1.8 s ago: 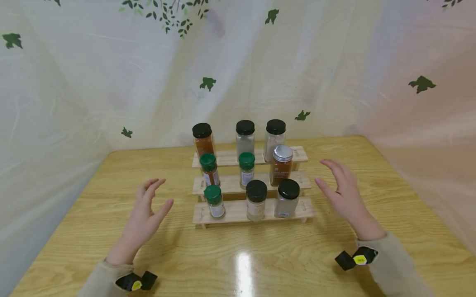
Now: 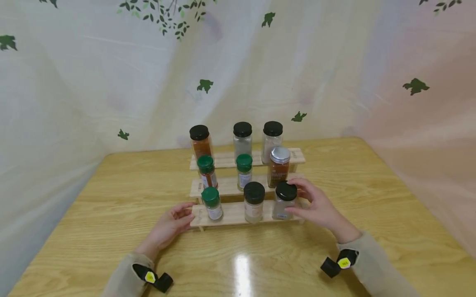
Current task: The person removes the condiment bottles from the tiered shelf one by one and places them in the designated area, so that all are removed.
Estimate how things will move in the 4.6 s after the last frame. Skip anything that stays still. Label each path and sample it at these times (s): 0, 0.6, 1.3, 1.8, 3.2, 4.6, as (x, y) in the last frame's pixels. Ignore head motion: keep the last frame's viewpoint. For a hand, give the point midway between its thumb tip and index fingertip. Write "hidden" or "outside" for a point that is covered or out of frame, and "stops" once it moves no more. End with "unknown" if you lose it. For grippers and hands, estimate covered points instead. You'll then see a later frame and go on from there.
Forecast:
square black-lidded jar of gray spice: (284, 200) (285, 201) (298, 198) (322, 192) (316, 168) (315, 167)
right hand: (288, 197) (288, 195) (303, 192) (329, 184) (320, 163) (321, 159)

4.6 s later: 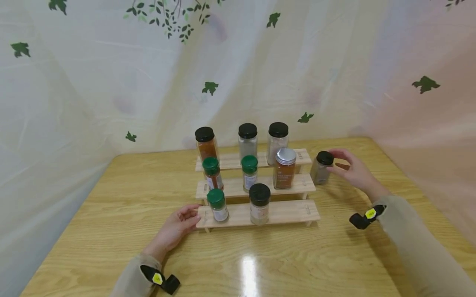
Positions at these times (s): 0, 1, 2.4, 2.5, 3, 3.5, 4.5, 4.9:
right hand: (328, 160) (329, 166) (278, 191) (276, 192) (269, 196) (264, 199) (260, 201) (259, 200)

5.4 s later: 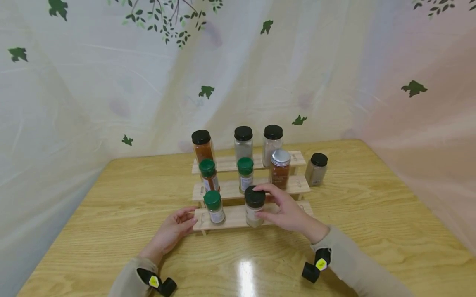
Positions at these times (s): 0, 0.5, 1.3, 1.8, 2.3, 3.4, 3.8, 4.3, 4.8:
round black-lidded spice jar with pale label: (254, 205) (258, 208) (286, 203) (315, 198) (334, 187) (340, 171) (338, 168) stops
right hand: (255, 202) (258, 204) (288, 200) (319, 192) (340, 181) (346, 164) (344, 161) stops

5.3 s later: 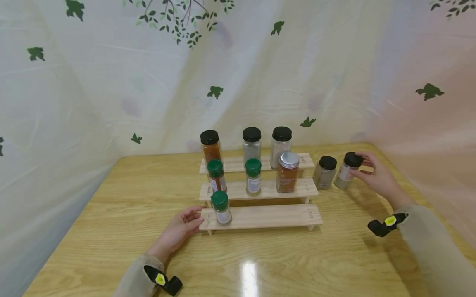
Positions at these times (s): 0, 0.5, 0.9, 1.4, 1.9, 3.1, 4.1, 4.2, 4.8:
right hand: (353, 162) (361, 155) (349, 161) (320, 176) (285, 193) (227, 202) (221, 207) stops

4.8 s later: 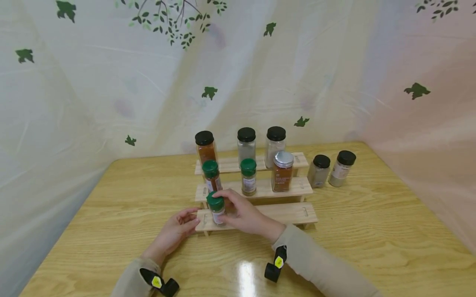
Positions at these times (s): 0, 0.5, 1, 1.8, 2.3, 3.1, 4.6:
small green-capped spice bottle with white label: (217, 209) (217, 209) (219, 209) (233, 207) (247, 207) (270, 206) (330, 198)
right hand: (216, 206) (216, 205) (218, 203) (233, 203) (247, 201) (272, 201) (332, 193)

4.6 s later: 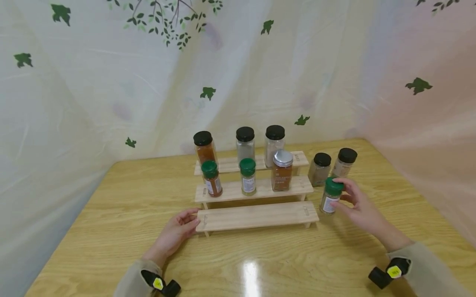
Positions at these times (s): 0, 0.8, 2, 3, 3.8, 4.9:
small green-capped spice bottle with white label: (331, 196) (350, 188) (363, 171) (360, 167) stops
right hand: (332, 191) (353, 180) (366, 164) (364, 161) (363, 159) (373, 156)

